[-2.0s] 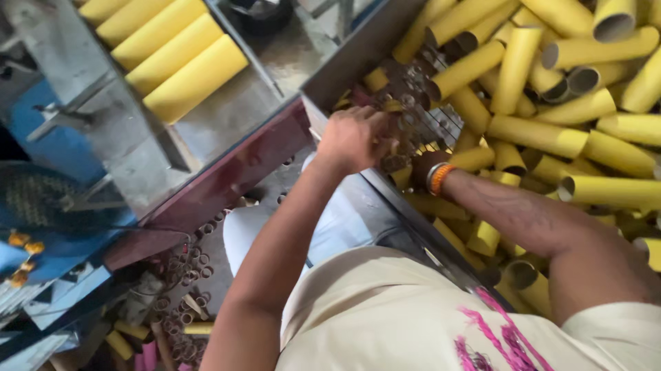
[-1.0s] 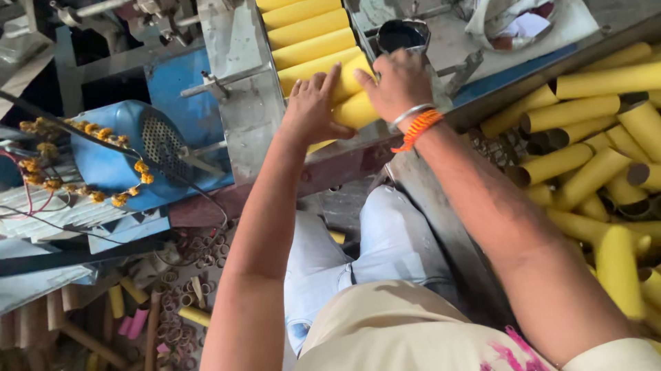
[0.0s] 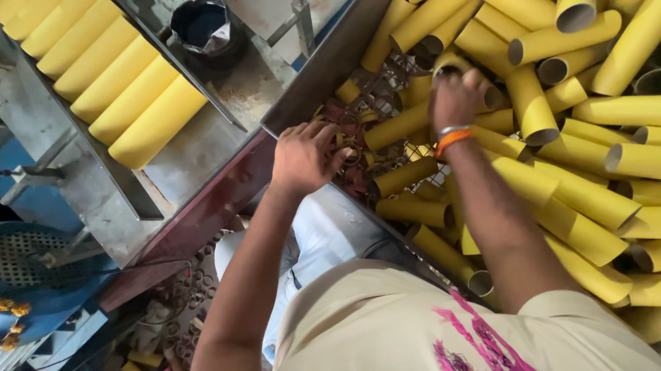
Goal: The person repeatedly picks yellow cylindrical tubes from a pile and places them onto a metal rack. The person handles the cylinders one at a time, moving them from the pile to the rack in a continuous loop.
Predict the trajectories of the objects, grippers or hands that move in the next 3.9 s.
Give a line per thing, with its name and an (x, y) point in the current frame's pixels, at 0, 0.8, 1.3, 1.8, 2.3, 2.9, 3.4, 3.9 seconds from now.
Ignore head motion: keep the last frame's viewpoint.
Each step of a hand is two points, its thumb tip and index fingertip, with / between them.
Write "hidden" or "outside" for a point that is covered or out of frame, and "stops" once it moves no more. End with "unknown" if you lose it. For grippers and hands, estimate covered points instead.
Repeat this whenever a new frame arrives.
pair of yellow cardboard tubes: (408, 113) (392, 109) (188, 104) (171, 138) (139, 127) stops
pair of yellow cardboard tubes: hidden hidden hidden hidden (420, 112) (411, 128) (330, 33) (184, 139)
left hand: (349, 154)/(339, 131) (344, 151)/(332, 120) (204, 145)/(101, 107) (224, 153)/(160, 103) (355, 167)/(347, 132) (356, 162)/(347, 139) (244, 158)/(242, 171) (133, 184)/(85, 169)
right hand: (437, 85)/(440, 83) (417, 89)/(421, 61) (238, 52)/(222, 9) (315, 81)/(314, 50) (455, 101)/(448, 72) (406, 106)/(400, 102) (385, 1)/outside (212, 88)/(191, 59)

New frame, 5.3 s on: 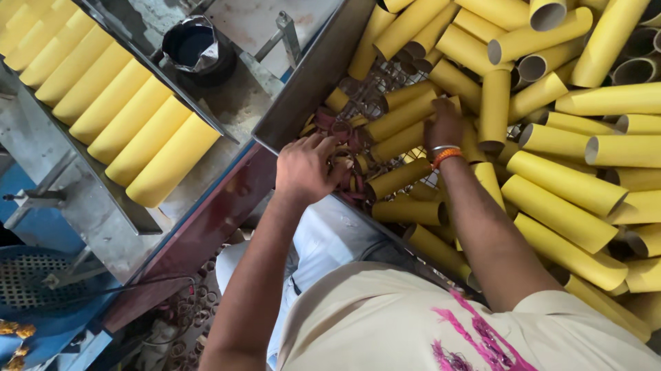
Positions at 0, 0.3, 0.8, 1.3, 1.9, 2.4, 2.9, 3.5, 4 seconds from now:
pair of yellow cardboard tubes: (403, 129) (392, 132) (344, 77) (170, 155) (176, 151) (140, 140) stops
pair of yellow cardboard tubes: hidden hidden hidden hidden hidden (407, 110) (410, 106) (411, 64) (247, 94)
left hand: (346, 164)/(337, 141) (347, 160)/(337, 138) (311, 162)/(263, 115) (186, 180)/(75, 158) (206, 177)/(154, 139) (353, 168)/(342, 121) (358, 167)/(346, 136) outside outside
right hand: (428, 121)/(433, 102) (414, 127)/(416, 114) (401, 42)/(411, 7) (220, 91)/(204, 66) (235, 101)/(230, 92) (431, 121)/(438, 106) (439, 94)/(456, 71) (446, 35)/(456, 9) (283, 50)/(275, 12)

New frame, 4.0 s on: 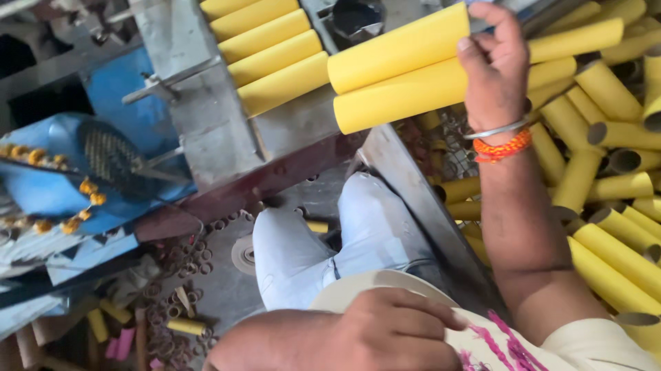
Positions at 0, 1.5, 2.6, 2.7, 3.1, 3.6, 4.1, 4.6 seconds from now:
pair of yellow cardboard tubes: (401, 70) (277, 72) stops
pair of yellow cardboard tubes: hidden (453, 204) (490, 117) (483, 90) (365, 81) (304, 97) (269, 84) (269, 84)
left hand: (428, 368)/(432, 359) (461, 192)/(475, 162) (416, 168)/(415, 163) (378, 155)/(378, 151) (249, 118)/(253, 111) (305, 137)/(278, 73) (404, 157)/(406, 111) (432, 175)/(421, 165)
right hand: (460, 44)/(475, 11) (463, 185)/(484, 174) (545, 107)/(557, 78) (544, 79)/(564, 52) (416, 53)/(420, 25) (328, 79)/(325, 73) (489, 173)/(493, 167) (489, 225)/(486, 217)

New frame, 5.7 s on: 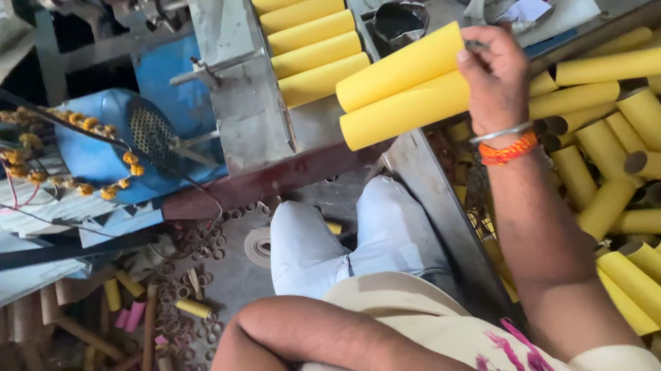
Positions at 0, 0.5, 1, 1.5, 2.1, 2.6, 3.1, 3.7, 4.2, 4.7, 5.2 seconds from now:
pair of yellow cardboard tubes: (403, 89) (350, 89) (322, 64) stops
pair of yellow cardboard tubes: hidden hidden hidden (486, 209) (468, 206) (540, 92) (388, 76) (346, 97) (354, 61) stops
left hand: outside outside/(484, 370) (493, 297)/(499, 294) (473, 187)/(463, 182) (472, 192)/(472, 183) (388, 155)/(388, 148) (285, 112)/(279, 120) (345, 129)/(334, 79) (444, 168)/(453, 129) (466, 178)/(467, 166) (464, 177)/(462, 168)
right hand: (457, 53)/(464, 34) (391, 55)/(392, 41) (498, 109)/(500, 101) (477, 202)/(478, 184) (450, 193)/(446, 185) (615, 81)/(630, 64) (450, 53)/(454, 31) (402, 66)/(406, 65) (486, 206)/(497, 195) (480, 200)/(511, 191) (481, 188)/(506, 187)

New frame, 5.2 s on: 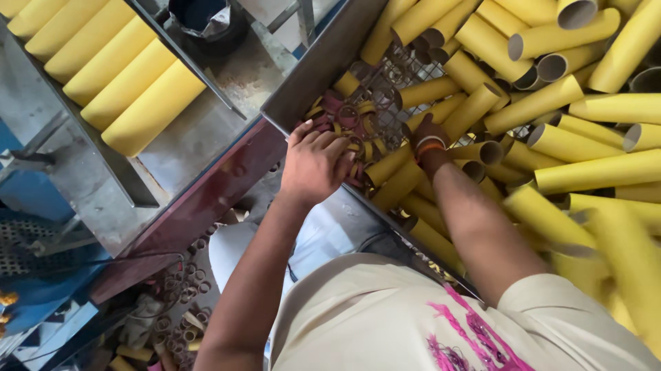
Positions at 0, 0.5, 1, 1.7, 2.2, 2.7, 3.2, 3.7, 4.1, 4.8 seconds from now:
pair of yellow cardboard tubes: (393, 175) (399, 180) (398, 194) (149, 103) (172, 114) (127, 94) stops
pair of yellow cardboard tubes: hidden hidden hidden hidden hidden (421, 136) (420, 129) (429, 138) (332, 31) (187, 105)
left hand: (351, 155)/(348, 145) (353, 154)/(348, 148) (356, 154)/(349, 151) (237, 147)/(125, 66) (194, 152)/(143, 109) (352, 151)/(345, 126) (351, 150)/(341, 137) (351, 150)/(341, 135) (294, 136)/(209, 67) (211, 144)/(160, 93)
right hand: (410, 128)/(434, 115) (429, 170)/(416, 151) (436, 203)/(408, 182) (266, 30)/(241, 9) (297, 49)/(284, 38) (392, 150)/(385, 145) (368, 132)/(362, 121) (411, 116)/(415, 113) outside (300, 58)/(296, 44)

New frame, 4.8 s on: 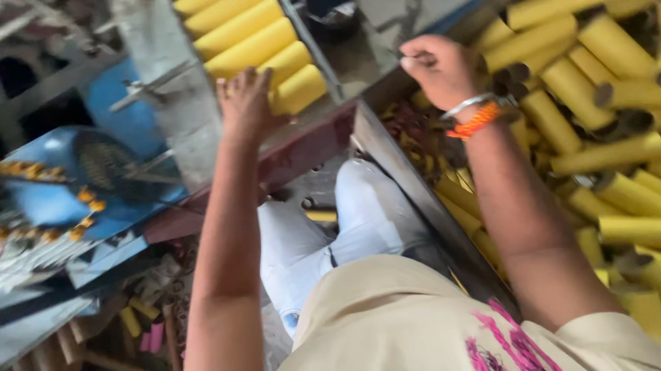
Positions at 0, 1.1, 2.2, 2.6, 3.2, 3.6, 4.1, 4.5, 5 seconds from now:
pair of yellow cardboard tubes: (284, 80) (239, 28) stops
pair of yellow cardboard tubes: hidden (488, 170) (273, 85) (280, 90) (266, 62) stops
pair of yellow cardboard tubes: hidden hidden hidden hidden (449, 171) (449, 171) (448, 182) (452, 153) (447, 156)
left hand: (293, 121)/(266, 64) (439, 156)/(430, 138) (290, 121)/(244, 61) (320, 113)/(300, 64) (435, 158)/(430, 137) (435, 158)/(427, 142) (435, 162)/(436, 141) (431, 160)/(425, 151) (431, 161)/(433, 127)
right hand: (404, 62)/(405, 48) (479, 202)/(475, 192) (304, 55)/(298, 42) (423, 108)/(420, 105) (465, 152)/(456, 143) (452, 164)/(450, 153) (428, 149)/(425, 135) (459, 110)/(464, 101) (457, 119)/(439, 111)

